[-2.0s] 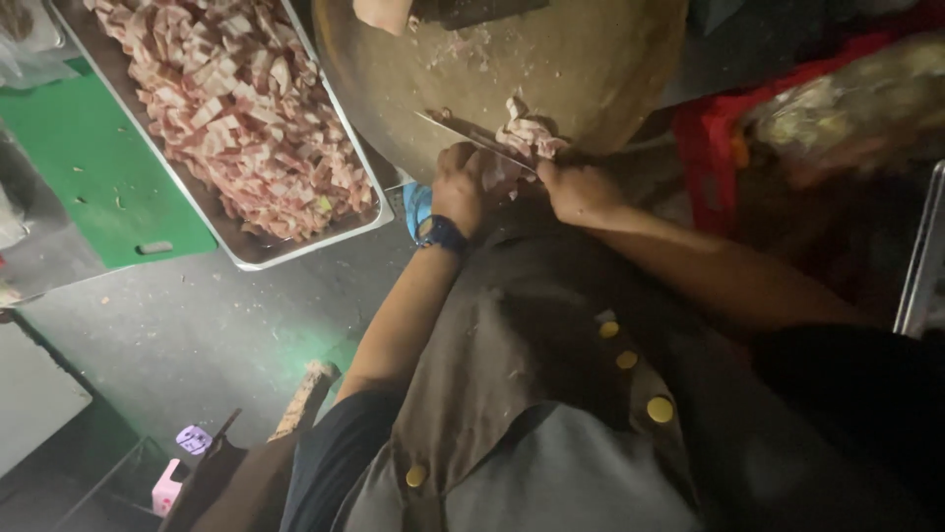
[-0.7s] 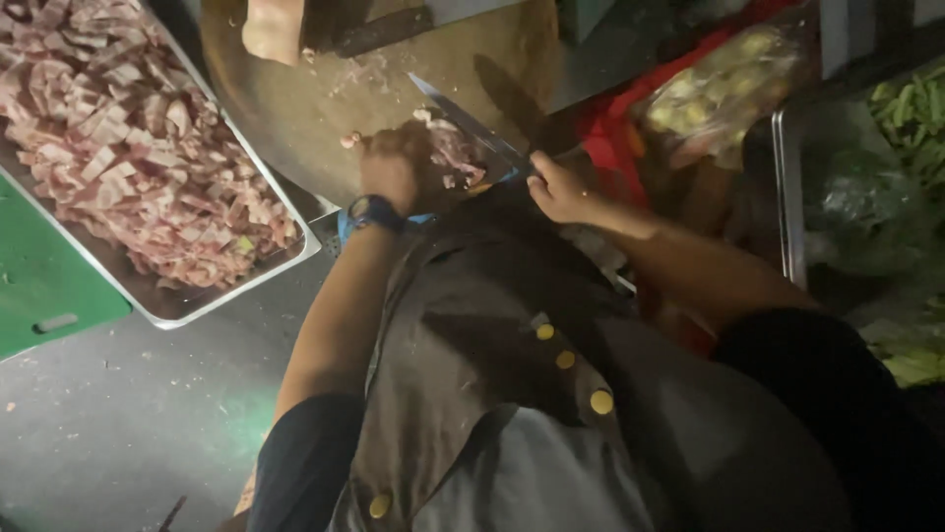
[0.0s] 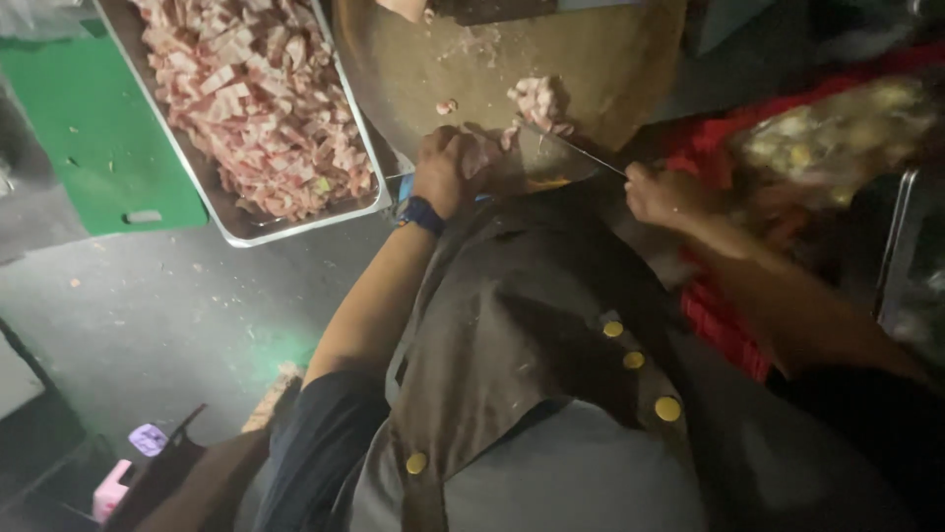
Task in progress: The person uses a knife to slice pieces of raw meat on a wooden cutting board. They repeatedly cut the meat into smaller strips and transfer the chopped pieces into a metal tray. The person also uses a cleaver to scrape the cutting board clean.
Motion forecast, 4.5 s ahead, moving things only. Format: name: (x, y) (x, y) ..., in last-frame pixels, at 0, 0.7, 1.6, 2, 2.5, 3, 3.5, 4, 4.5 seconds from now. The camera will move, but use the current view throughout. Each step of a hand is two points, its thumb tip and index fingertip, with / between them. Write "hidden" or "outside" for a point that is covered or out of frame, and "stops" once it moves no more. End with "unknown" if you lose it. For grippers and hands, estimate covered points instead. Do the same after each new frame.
long kitchen knife: (583, 154) (560, 177) (554, 180) (499, 144) (551, 180) (507, 154) (522, 159) (532, 172) (519, 156)
bunch of cut pork pieces: (505, 130) (525, 129) (530, 133) (528, 132) (526, 128) stops
left hand: (489, 170)/(471, 139) (513, 175)/(503, 151) (517, 175)/(506, 156) (510, 169)/(500, 154) (512, 171)/(499, 155) (490, 156)/(490, 141) (489, 161)/(481, 148) (490, 160)/(484, 142) (480, 163)/(477, 151)
right hand: (626, 193)/(635, 180) (597, 203)/(609, 228) (596, 215)/(605, 224) (556, 190)/(557, 175) (595, 215)/(608, 220) (558, 187)/(564, 192) (567, 210)/(573, 201) (580, 218)/(583, 208) (572, 207)/(573, 197)

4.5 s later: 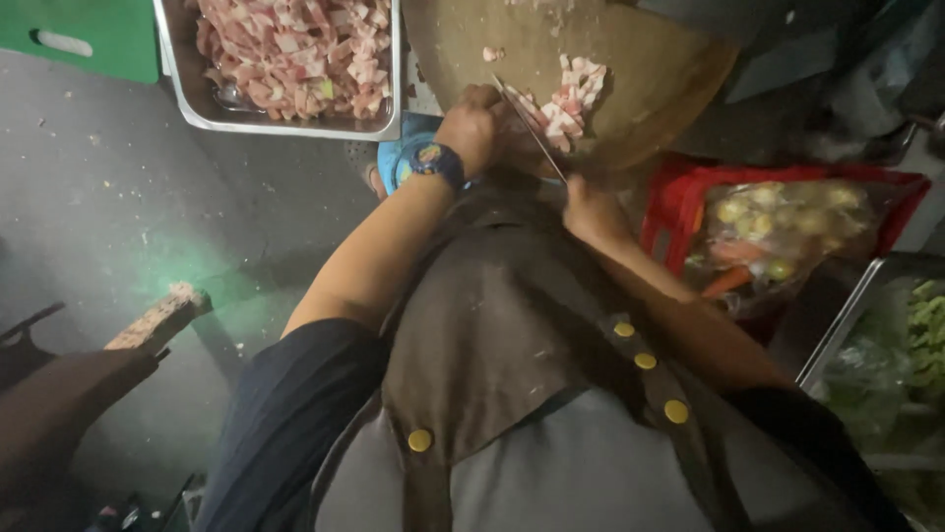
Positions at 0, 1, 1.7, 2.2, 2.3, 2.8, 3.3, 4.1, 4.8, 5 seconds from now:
long kitchen knife: (537, 139) (526, 135) (487, 88) (555, 165) (552, 163) (482, 92) (550, 160) (478, 93) (569, 145) (628, 124)
left hand: (507, 132)/(508, 118) (501, 128)/(500, 119) (500, 136)/(503, 132) (503, 135)/(491, 131) (504, 136)/(493, 131) (487, 125)/(482, 122) (491, 124)/(485, 122) (484, 123)/(480, 122) (492, 88)/(479, 55) (550, 125)/(533, 60)
right hand: (572, 205)/(577, 196) (563, 192)/(564, 172) (536, 164)/(538, 139) (589, 227)/(599, 217) (587, 225)/(597, 215) (525, 170)/(527, 147) (581, 213)/(590, 197) (522, 162)/(527, 148) (589, 204)/(596, 189) (616, 195)/(628, 183)

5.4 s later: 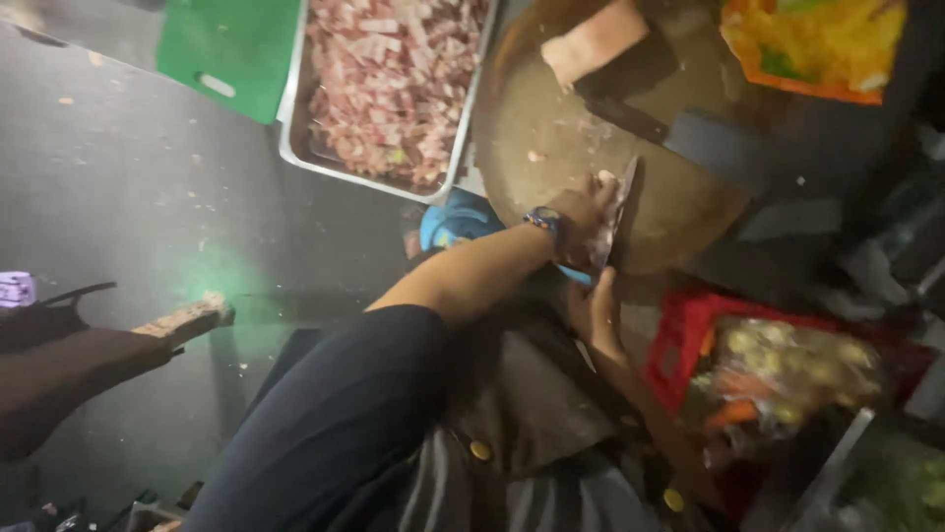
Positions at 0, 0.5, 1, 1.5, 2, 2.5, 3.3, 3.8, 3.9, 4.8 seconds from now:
long kitchen knife: (619, 222) (576, 205) (435, 94) (520, 217) (552, 314) (601, 281) (670, 234) (619, 291) (612, 277) (575, 238)
bunch of cut pork pieces: (602, 214) (574, 205) (380, 77) hidden hidden hidden hidden hidden hidden hidden
block of skin-on pork belly: (595, 41) (595, 41) (595, 41) (595, 41) (595, 41) (595, 41) (595, 41) (549, 61) (522, 87) (540, 172)
small pork scrap: (536, 155) (536, 155) (536, 155) (536, 155) (536, 155) (531, 134) hidden hidden hidden hidden
left hand: (593, 230)/(609, 180) (565, 232)/(577, 159) (378, 129)/(356, 44) (406, 99)/(402, 34) (443, 103)/(460, 86) (530, 181)/(532, 169) (554, 91)/(536, 41) (556, 105)/(521, 73) (519, 108)/(498, 91) (524, 208)/(527, 158)
right hand: (594, 265)/(592, 268) (541, 267)/(561, 246) (434, 174)/(451, 151) (486, 269)/(513, 258) (513, 349)/(536, 349) (596, 311)/(591, 326) (645, 280)/(671, 272) (610, 334)/(613, 327) (603, 324)/(614, 311) (578, 298)/(589, 272)

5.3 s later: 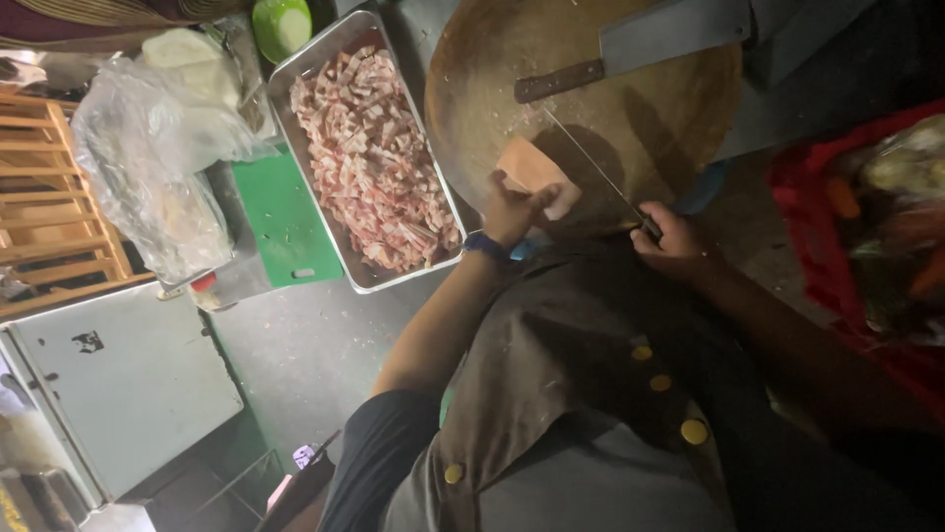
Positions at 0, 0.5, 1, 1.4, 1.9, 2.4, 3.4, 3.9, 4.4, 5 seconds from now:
long kitchen knife: (602, 174) (601, 187) (616, 184) (587, 180) (582, 174) (521, 140) (509, 135) (526, 137) (523, 132) (542, 145)
block of skin-on pork belly: (536, 176) (545, 182) (542, 159) (545, 161) (549, 160) (558, 160) (549, 159) (547, 157) (541, 154) (547, 164)
left hand: (549, 186)/(501, 172) (533, 204)/(535, 141) (559, 205)/(510, 165) (554, 183)/(512, 137) (559, 184)/(515, 138) (570, 185)/(521, 135) (556, 182)/(512, 142) (553, 181)/(510, 139) (550, 178)/(506, 139) (551, 186)/(503, 138)
right hand: (634, 233)/(642, 201) (639, 247)/(640, 221) (648, 242)/(651, 221) (635, 239)/(637, 219) (639, 235)/(634, 210) (579, 195)/(577, 178) (558, 178)/(557, 161) (570, 180)/(571, 169) (566, 173)/(570, 160) (586, 183)/(587, 170)

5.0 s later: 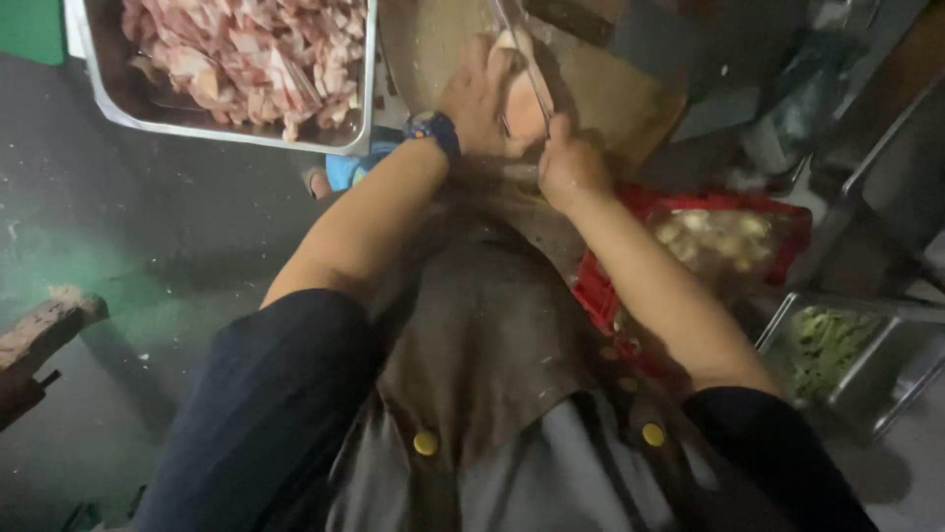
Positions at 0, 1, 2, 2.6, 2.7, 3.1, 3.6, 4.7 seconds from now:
long kitchen knife: (532, 71) (559, 115) (543, 125) (618, 69) (613, 59) (578, 49) (563, 125) (532, 71)
block of skin-on pork belly: (523, 96) (525, 75) (542, 109) (557, 116) (558, 114) (526, 88) (527, 79) (521, 81)
left hand: (533, 129)/(517, 37) (513, 106)/(513, 36) (532, 147)/(510, 65) (534, 134)/(552, 66) (525, 127)/(556, 64) (531, 95)/(512, 18) (532, 119)/(512, 53) (527, 125)/(504, 39)
right hand: (553, 143)/(562, 130) (589, 201)/(596, 194) (571, 187)/(576, 166) (607, 149)/(607, 141) (600, 138)/(600, 135) (572, 120)/(568, 117) (587, 205)/(590, 181) (553, 160)/(559, 145)

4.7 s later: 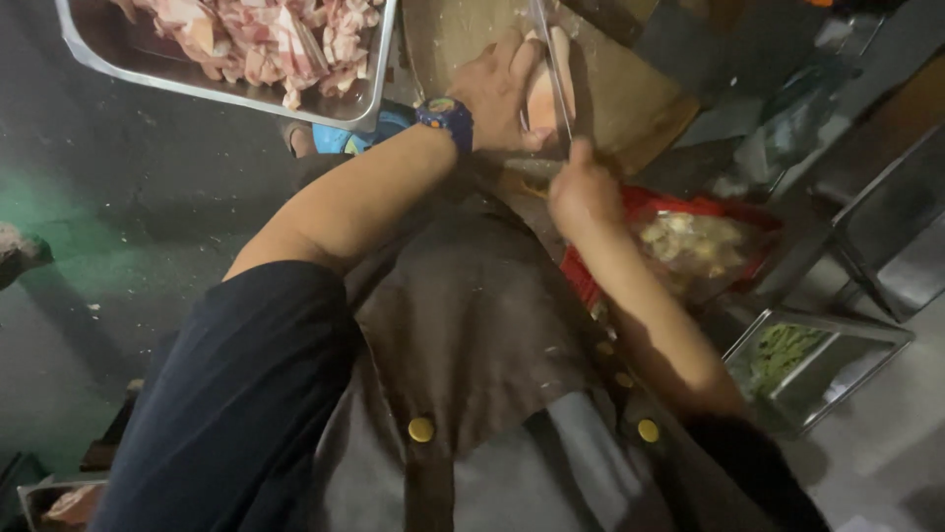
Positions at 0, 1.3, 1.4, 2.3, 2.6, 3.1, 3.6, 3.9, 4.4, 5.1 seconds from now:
long kitchen knife: (557, 81) (569, 148) (560, 126) (606, 172) (599, 149) (584, 152) (586, 121) (589, 98) (590, 94) (583, 107)
block of skin-on pork belly: (546, 92) (548, 86) (545, 85) (564, 90) (555, 102) (568, 108) stops
left hand: (546, 136)/(535, 45) (549, 127)/(534, 52) (548, 129)/(530, 49) (574, 124)/(562, 24) (573, 117)/(533, 39) (573, 137)/(576, 57) (562, 133)/(580, 46) (556, 134)/(574, 42) (555, 141)/(568, 53) (560, 140)/(566, 61)
right hand: (566, 173)/(573, 160) (575, 222)/(583, 207) (565, 194)/(572, 182) (589, 234)/(584, 227) (589, 221)/(588, 218) (585, 230)/(591, 227) (585, 210)/(601, 183) (589, 165)/(596, 156) (597, 164)/(599, 150) (587, 178)/(594, 169)

